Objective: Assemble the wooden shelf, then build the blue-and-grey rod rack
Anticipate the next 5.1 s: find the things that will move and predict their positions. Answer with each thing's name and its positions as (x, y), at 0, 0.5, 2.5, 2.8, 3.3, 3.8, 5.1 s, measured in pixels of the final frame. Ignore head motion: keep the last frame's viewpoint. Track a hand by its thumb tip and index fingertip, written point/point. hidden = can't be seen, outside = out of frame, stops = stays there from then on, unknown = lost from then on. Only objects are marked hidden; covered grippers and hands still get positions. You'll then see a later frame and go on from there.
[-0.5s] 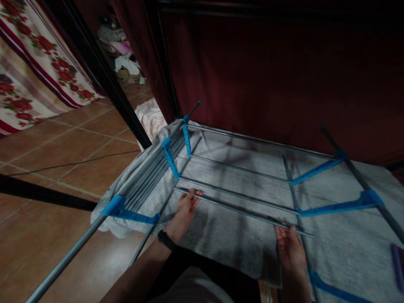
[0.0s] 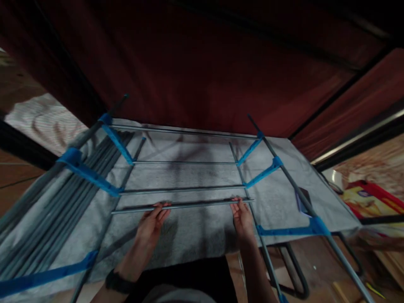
grey metal rod: (191, 205) (189, 205) (192, 208) (189, 203) (175, 106) (189, 205) (188, 207)
left hand: (164, 206)/(160, 205) (177, 209)/(173, 206) (165, 207)/(162, 212) (169, 202)/(171, 201) (176, 197)/(179, 179) (186, 209)/(190, 206) (150, 213)/(158, 210)
right hand: (240, 201)/(241, 201) (237, 200)/(237, 201) (234, 206)/(233, 206) (235, 205)/(235, 203) (202, 220)/(202, 223) (223, 205)/(224, 201) (241, 203)/(243, 202)

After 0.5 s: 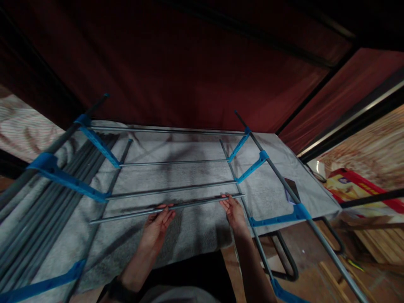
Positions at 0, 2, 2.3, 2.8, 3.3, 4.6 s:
grey metal rod: (181, 205) (184, 208) (180, 203) (156, 105) (180, 204) (180, 207)
left hand: (168, 210)/(164, 207) (155, 209)/(153, 214) (158, 203)/(161, 202) (163, 197)/(165, 179) (177, 209)/(182, 205) (141, 217)/(149, 213)
right hand: (229, 196)/(229, 197) (226, 202)/(225, 202) (227, 201)/(227, 199) (194, 218)/(194, 221) (214, 201)/(215, 198) (233, 198)/(234, 198)

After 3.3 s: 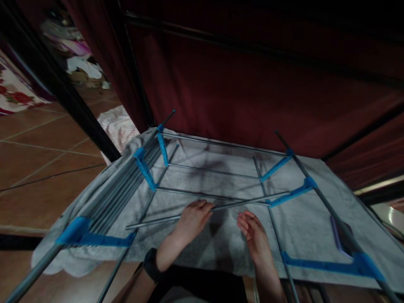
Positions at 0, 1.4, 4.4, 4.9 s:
left hand: (210, 213)/(214, 211) (177, 211)/(183, 209) (164, 205)/(163, 202) (165, 207)/(166, 202)
right hand: (246, 217)/(246, 214) (264, 220)/(266, 220) (262, 214)/(263, 214) (262, 214)/(263, 217)

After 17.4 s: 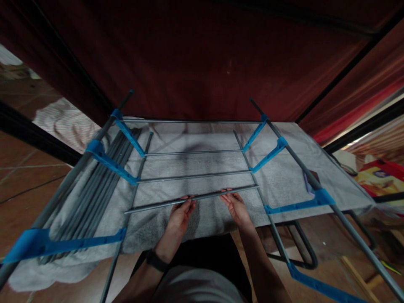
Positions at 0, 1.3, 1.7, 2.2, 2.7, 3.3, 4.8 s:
grey metal rod: (197, 198) (198, 197) (198, 197) (198, 194) (199, 194) (200, 194) (141, 191)
left hand: (191, 202)/(187, 198) (192, 197)/(188, 201) (191, 198)/(187, 198) (191, 195)/(187, 194) (185, 197)/(183, 195) (185, 196)/(183, 198) (201, 191)/(189, 176)
right hand: (228, 194)/(229, 192) (228, 194)/(230, 196) (228, 194)/(229, 195) (228, 192)/(231, 193) (230, 189)/(232, 193) (231, 190)/(234, 194) (219, 186)/(218, 187)

